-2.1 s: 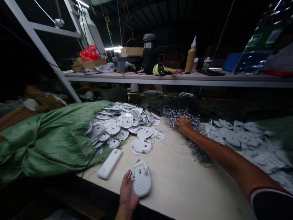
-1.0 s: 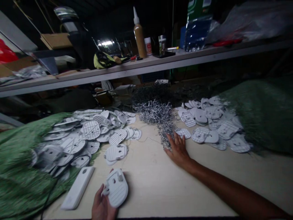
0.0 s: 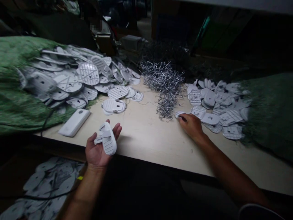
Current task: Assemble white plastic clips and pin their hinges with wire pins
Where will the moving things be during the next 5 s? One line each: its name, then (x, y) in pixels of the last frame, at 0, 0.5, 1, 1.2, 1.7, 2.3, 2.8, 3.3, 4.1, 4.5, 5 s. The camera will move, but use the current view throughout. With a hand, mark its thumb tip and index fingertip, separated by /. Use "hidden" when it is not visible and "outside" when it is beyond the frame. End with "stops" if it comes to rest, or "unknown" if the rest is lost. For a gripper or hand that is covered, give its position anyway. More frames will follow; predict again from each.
white ribbed plastic clip base: (108, 138) (113, 143) (106, 151) (103, 153) (106, 148) (108, 146) (109, 145) (106, 145) (105, 143) (109, 141) (107, 141)
smooth white plastic clip top: (181, 116) (156, 136) (144, 123) (140, 126) (130, 136) (125, 138) (125, 138) (121, 140) (119, 138) (122, 136) (122, 135)
left hand: (95, 133)/(107, 122) (96, 141)/(110, 126) (95, 148)/(105, 132) (89, 147)/(102, 131) (92, 138)/(108, 129) (94, 136)/(108, 128) (99, 136)/(109, 127) (105, 136)/(110, 127) (107, 133)/(109, 128) (106, 130)/(113, 124) (96, 130)/(108, 127)
right hand: (180, 119)/(178, 117) (158, 129)/(158, 127) (137, 129)/(143, 112) (137, 134)/(135, 116) (124, 148)/(126, 123) (119, 156)/(124, 126) (117, 157)/(123, 125) (115, 162)/(120, 126) (116, 158)/(115, 125) (116, 156)/(120, 122) (113, 158)/(118, 122)

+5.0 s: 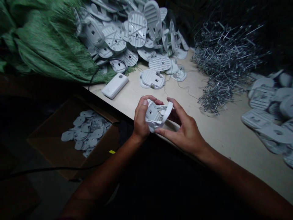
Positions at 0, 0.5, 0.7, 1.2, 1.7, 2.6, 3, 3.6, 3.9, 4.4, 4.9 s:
white ribbed plastic clip base: (152, 114) (153, 113) (152, 113) (165, 103) (156, 116) (160, 128) (161, 127) (169, 119) (170, 121) (168, 120) (167, 115)
smooth white plastic clip top: (166, 114) (162, 113) (163, 113) (179, 105) (167, 117) (169, 130) (170, 132) (180, 122) (181, 123) (180, 123) (178, 118)
left hand: (145, 99)/(155, 100) (147, 99)/(155, 101) (150, 101)/(155, 101) (157, 103)/(155, 95) (151, 114)/(151, 120) (156, 126)/(153, 130) (157, 129)/(152, 130) unknown
right hand: (156, 133)/(166, 97) (155, 131)/(162, 97) (155, 133)/(160, 98) (178, 115)/(178, 88) (173, 121)/(163, 109) (171, 130)/(167, 121) (172, 132)/(168, 123) (174, 127)/(179, 107) (175, 128)/(180, 109) (175, 128)/(182, 109) (173, 125)/(179, 107)

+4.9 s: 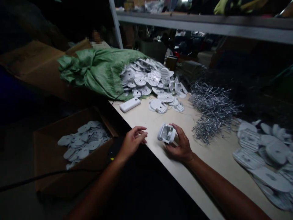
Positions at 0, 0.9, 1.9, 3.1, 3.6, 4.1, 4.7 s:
white ribbed plastic clip base: (163, 133) (152, 132) (162, 129) stops
smooth white plastic clip top: (171, 135) (158, 127) (164, 122) stops
left hand: (149, 133)/(146, 130) (155, 128)/(153, 124) (155, 124)/(152, 122) (153, 128)/(153, 126) stops
right hand: (167, 143)/(172, 125) (166, 136)/(161, 122) (171, 134)/(170, 120) (216, 126)/(212, 123) (219, 119)/(220, 117) (223, 133)/(223, 134) (204, 129)/(206, 133)

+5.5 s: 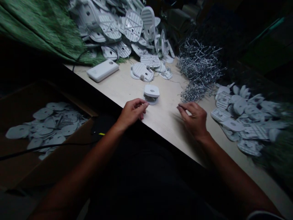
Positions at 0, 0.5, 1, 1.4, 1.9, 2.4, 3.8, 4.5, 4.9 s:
white ribbed plastic clip base: (151, 98) (151, 98) (151, 98) (151, 98) (151, 98) (151, 98) (156, 109) (157, 106) (150, 100)
smooth white plastic clip top: (152, 90) (152, 90) (152, 90) (152, 90) (152, 90) (152, 90) (157, 102) (158, 102) (151, 96)
metal wire pin: (178, 107) (148, 110) (150, 103) (150, 102) (149, 102) (149, 101) (158, 112) hidden hidden
left hand: (149, 104)/(148, 105) (150, 109)/(147, 111) (149, 106)/(146, 109) (149, 104)/(145, 108) (147, 102)/(143, 98) (148, 101)/(146, 99) (150, 108)/(154, 103) (151, 108)/(154, 102) (143, 105)/(146, 98)
right hand: (180, 107)/(178, 106) (153, 117)/(147, 114) (153, 106)/(152, 106) (152, 104)/(152, 106) (153, 100)/(157, 102) (152, 100)/(157, 102) (164, 109)/(169, 106) (165, 108)/(162, 102) (160, 103)/(157, 103)

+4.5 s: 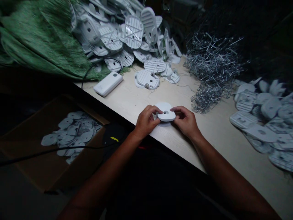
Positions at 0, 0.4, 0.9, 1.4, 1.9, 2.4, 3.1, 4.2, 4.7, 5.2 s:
white ribbed plastic clip base: (165, 117) (157, 114) (148, 115) (126, 118) hidden hidden hidden hidden hidden hidden
smooth white plastic clip top: (166, 112) (158, 109) (148, 109) (118, 111) hidden hidden hidden hidden hidden hidden
white ribbed plastic clip base: (168, 71) (168, 71) (168, 71) (168, 71) (168, 71) (168, 71) (168, 71) (161, 84) (167, 96) (172, 103)
white ribbed plastic clip base: (147, 79) (147, 79) (147, 79) (147, 79) (147, 79) (147, 79) (145, 79) (149, 95) stops
left hand: (158, 119)/(162, 113) (150, 119)/(152, 112) (140, 119)/(142, 112) (111, 116)/(127, 120) (74, 120)/(93, 112) (111, 123)/(121, 117) (119, 130)/(127, 131) unknown
right hand: (174, 118)/(170, 111) (169, 118)/(165, 114) (152, 120)/(149, 115) (154, 108)/(157, 104) (155, 109)/(159, 107) (155, 110)/(159, 108) (149, 86)/(149, 79) (163, 90)/(162, 84) (172, 98)/(168, 82) (177, 106)/(178, 82)

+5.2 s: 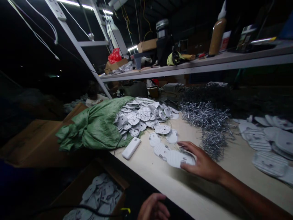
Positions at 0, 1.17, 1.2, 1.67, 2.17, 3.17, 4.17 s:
white ribbed plastic clip base: (180, 159) (191, 199) (191, 198) (200, 219) outside outside (168, 167)
right hand: (184, 162)/(178, 143) (210, 205)/(193, 161) (211, 201)/(194, 159) (214, 182)/(200, 165) (205, 182)/(197, 174) (164, 169)/(160, 158) (179, 166)/(174, 159)

